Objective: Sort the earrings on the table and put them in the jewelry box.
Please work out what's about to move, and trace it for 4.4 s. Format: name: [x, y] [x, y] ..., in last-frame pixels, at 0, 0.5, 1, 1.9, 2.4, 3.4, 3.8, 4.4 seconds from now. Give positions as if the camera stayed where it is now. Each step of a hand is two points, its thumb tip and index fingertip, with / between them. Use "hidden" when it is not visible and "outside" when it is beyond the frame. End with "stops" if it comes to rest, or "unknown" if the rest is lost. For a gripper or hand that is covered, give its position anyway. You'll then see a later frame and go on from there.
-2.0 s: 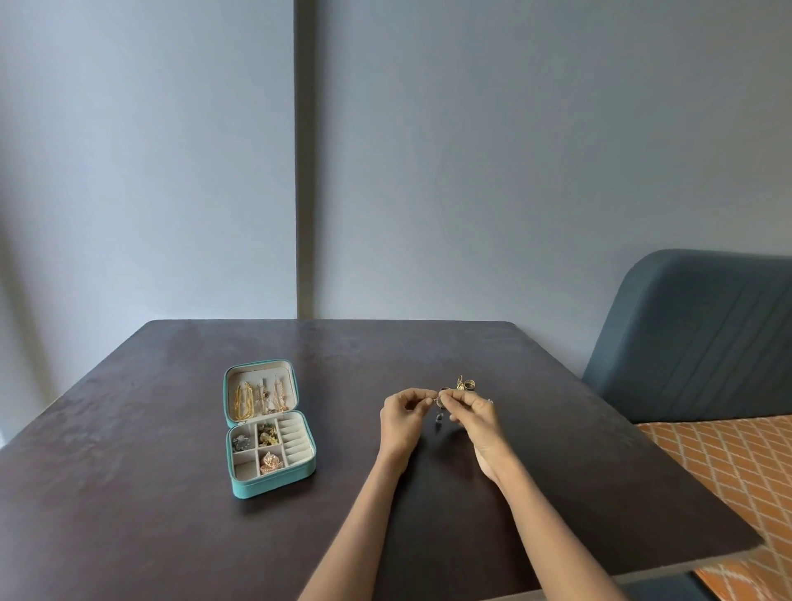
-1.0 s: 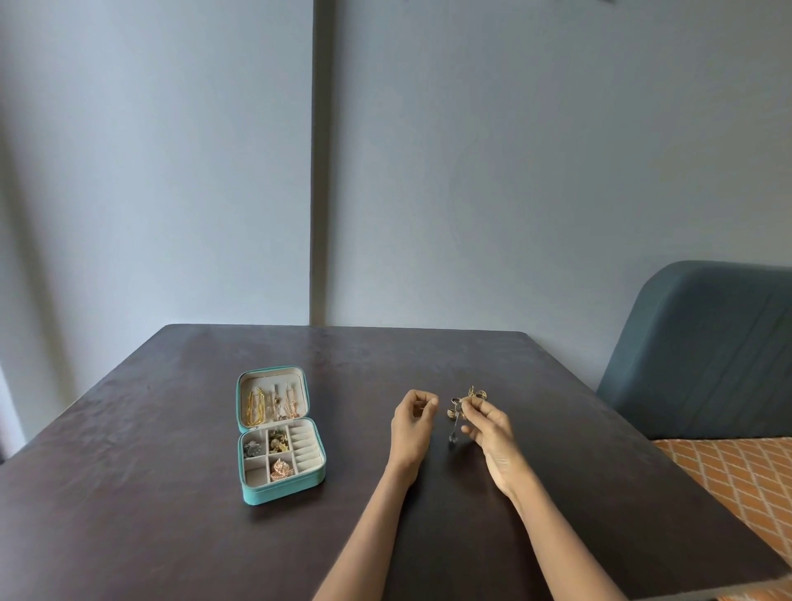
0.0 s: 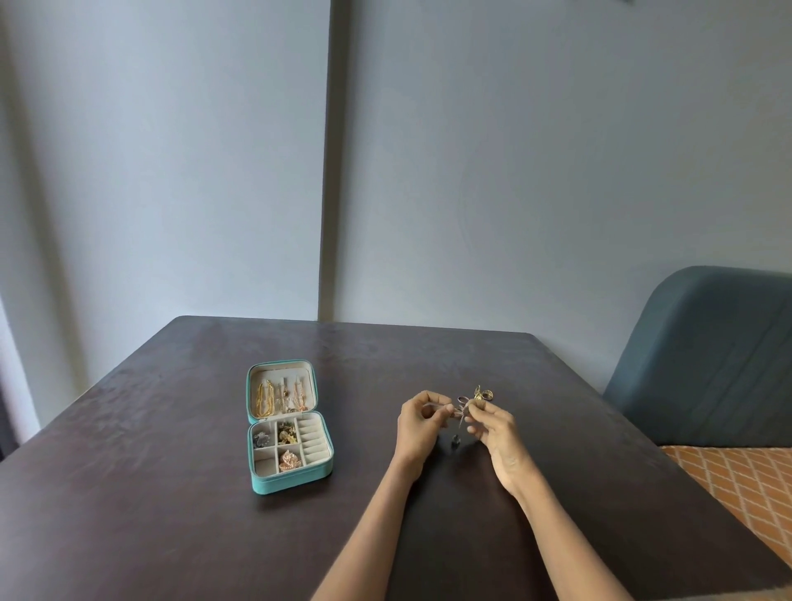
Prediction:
silver dangling earring: [459, 424] [454, 423] [443, 413] [439, 382] [460, 380] [442, 381] [423, 369] [371, 360]
silver dangling earring: [507, 417] [507, 417] [507, 417] [507, 417] [507, 417] [472, 405] [446, 369] [380, 361]
left hand: [449, 408]/[451, 409] [460, 411]/[458, 402] [451, 394]/[453, 392] [443, 361]/[440, 366] [471, 361]/[465, 370] [455, 362]/[453, 365] [431, 350]/[431, 352] [374, 336]/[369, 338]
right hand: [467, 409]/[464, 407] [463, 406]/[459, 405] [446, 407]/[444, 403] [484, 381]/[478, 385] [514, 409]/[505, 406] [477, 391]/[470, 388] [446, 359]/[442, 352] [386, 338]/[381, 338]

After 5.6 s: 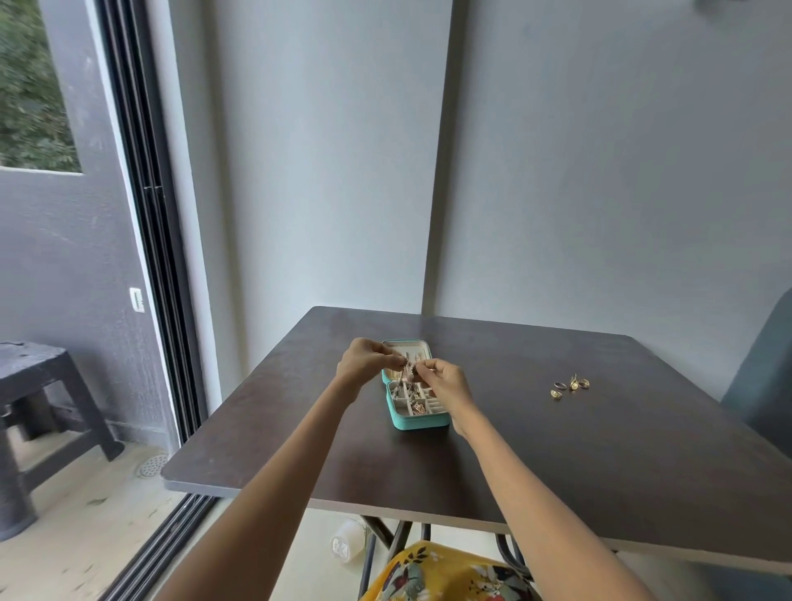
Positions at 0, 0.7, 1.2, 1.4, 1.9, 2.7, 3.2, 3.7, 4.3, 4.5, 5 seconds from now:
silver dangling earring: [401, 379] [402, 397] [395, 394] [396, 396] [397, 402] [398, 411] stops
silver dangling earring: [411, 377] [410, 378] [400, 392] [400, 394] [401, 400] [401, 410] stops
chunky gold ring: [556, 394] [556, 394] [556, 394] [556, 394] [556, 394] [553, 385] [551, 378] [477, 369] [426, 380] stops
left hand: [404, 362]/[400, 365] [399, 390]/[395, 389] [386, 389]/[395, 386] [385, 391]/[397, 391] [418, 369]/[430, 370] [537, 398]/[542, 388] [552, 376]/[555, 378] [477, 368]/[471, 371] [416, 371]/[423, 372] [417, 371]/[424, 372] [419, 372]/[430, 373]
right hand: [416, 366]/[412, 368] [417, 367]/[414, 369] [399, 383]/[399, 388] [399, 392]/[399, 393] [437, 372]/[435, 374] [556, 392]/[557, 392] [556, 375]/[548, 379] [477, 378]/[472, 369] [436, 383]/[428, 377] [437, 384]/[424, 381] [461, 383]/[436, 385]

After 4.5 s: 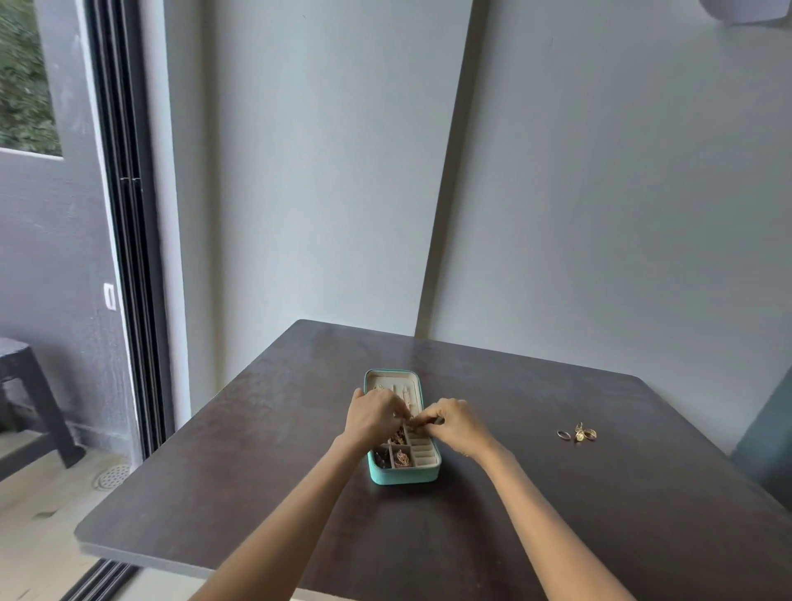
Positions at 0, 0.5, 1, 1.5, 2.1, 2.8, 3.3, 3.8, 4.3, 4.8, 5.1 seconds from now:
gold ring: [580, 436] [580, 436] [580, 436] [580, 436] [578, 428] [526, 385] [468, 383] [429, 403] [415, 418] [418, 426] [420, 426]
left hand: [402, 409]/[410, 410] [405, 412]/[417, 413] [416, 405]/[429, 403] [551, 430]/[557, 418] [561, 428]/[557, 416] [527, 392]/[534, 394] [468, 389]/[473, 397] [434, 409]/[434, 413] [415, 423]/[414, 418] [418, 418]/[415, 413] [419, 425]/[421, 420]
right hand: [424, 426]/[410, 421] [451, 427]/[423, 427] [462, 421]/[437, 416] [606, 444]/[590, 434] [578, 426]/[582, 439] [529, 394]/[522, 389] [469, 390]/[461, 388] [436, 412]/[427, 398] [416, 423]/[413, 418] [420, 430]/[417, 426] [431, 432]/[422, 432]

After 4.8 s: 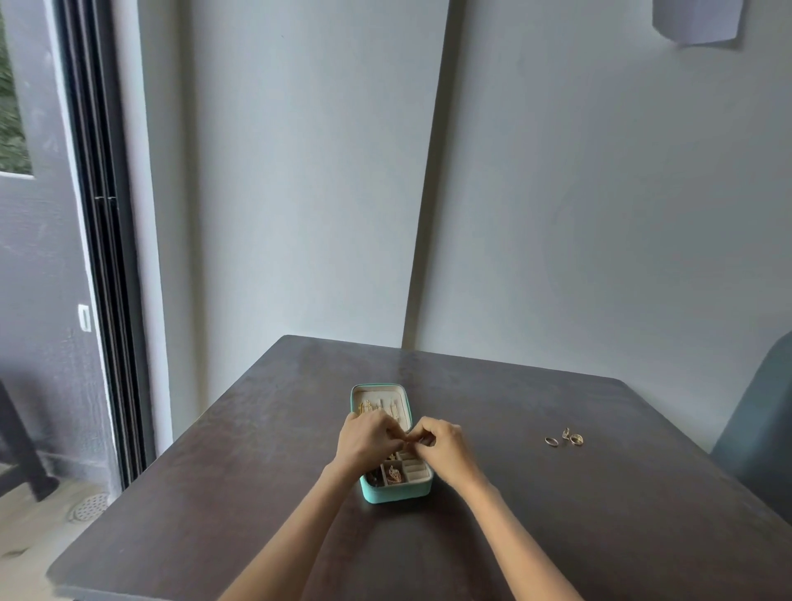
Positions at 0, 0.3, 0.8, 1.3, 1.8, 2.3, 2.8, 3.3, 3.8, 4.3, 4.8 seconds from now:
gold ring: [408, 440] [410, 440] [410, 445] [410, 444] [408, 443] [405, 447] [401, 451] stops
small gold ring: [567, 434] [567, 434] [567, 434] [567, 434] [567, 434] [567, 434] [567, 434] [567, 434] [560, 424] [549, 427] [538, 426]
left hand: [408, 433]/[405, 427] [409, 439]/[411, 434] [403, 443]/[407, 435] [403, 442]/[404, 433] [399, 446]/[405, 431] [401, 441]/[405, 426] [465, 414]/[470, 411] [547, 443]/[548, 433] [540, 441]/[545, 433] [553, 429]/[550, 432] [538, 424]/[546, 433]
right hand: [410, 444]/[407, 441] [422, 446]/[413, 446] [416, 450]/[418, 446] [409, 448]/[419, 443] [412, 441]/[418, 442] [397, 434]/[414, 446] [479, 421]/[477, 438] [579, 434]/[578, 439] [564, 426]/[558, 431] [547, 429]/[547, 439] [540, 434]/[538, 421]

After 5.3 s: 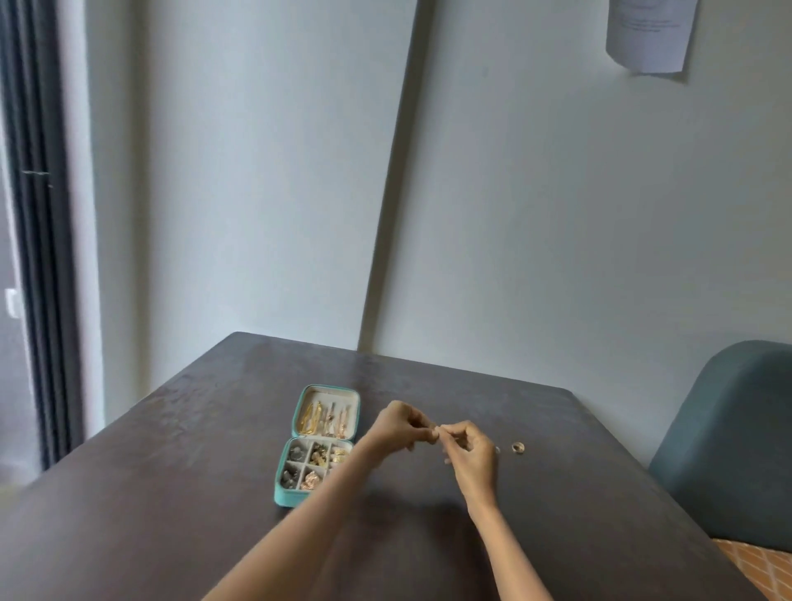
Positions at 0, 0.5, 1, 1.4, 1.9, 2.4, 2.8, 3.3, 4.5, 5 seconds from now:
small gold ring: [437, 431] [344, 451] [338, 456] [345, 454] [346, 453] [342, 456] [341, 460] stops
wide gold ring: [519, 447] [519, 447] [519, 447] [519, 447] [519, 447] [519, 447] [519, 447] [519, 447] [443, 426] [352, 453]
left hand: [437, 437]/[434, 437] [324, 447]/[337, 435] [324, 452]/[341, 443] [336, 454]/[345, 442] [343, 456]/[345, 446] [342, 455]/[343, 441] [357, 432]/[362, 423] [495, 471]/[500, 455] [438, 431]/[438, 428] [344, 457]/[351, 448]
right hand: [438, 434]/[439, 438] [343, 460]/[344, 459] [338, 460]/[344, 458] [370, 462]/[354, 458] [369, 463]/[348, 458] [371, 461]/[348, 458] [385, 460]/[366, 449] [538, 472]/[535, 458] [438, 436]/[443, 429] [344, 457]/[354, 461]

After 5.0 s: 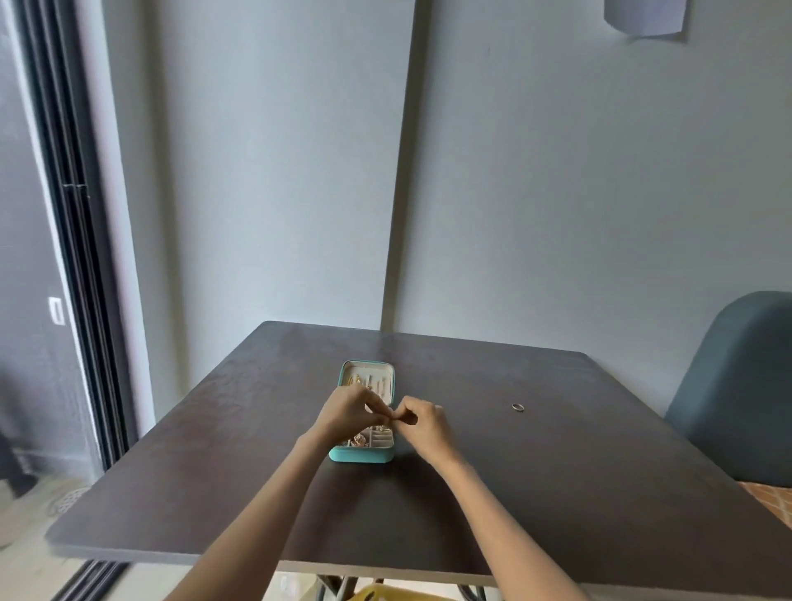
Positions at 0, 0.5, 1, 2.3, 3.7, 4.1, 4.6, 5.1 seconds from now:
wide gold ring: [392, 418] [382, 427] [387, 424] [384, 423] [375, 437] [375, 437] hidden hidden
thin silver ring: [519, 408] [519, 408] [519, 408] [519, 408] [518, 408] [498, 403] [441, 399] [384, 427]
left hand: [386, 420]/[392, 412] [377, 425]/[385, 419] [372, 422]/[384, 419] [375, 423]/[378, 409] [492, 409]/[501, 403] [489, 404]/[494, 395] [439, 398]/[435, 397] [371, 425]/[380, 414]
right hand: [386, 420]/[395, 423] [392, 429]/[388, 430] [391, 426]/[389, 423] [382, 429]/[391, 419] [526, 410]/[523, 407] [505, 406]/[503, 411] [448, 399]/[443, 405] [384, 428]/[387, 438]

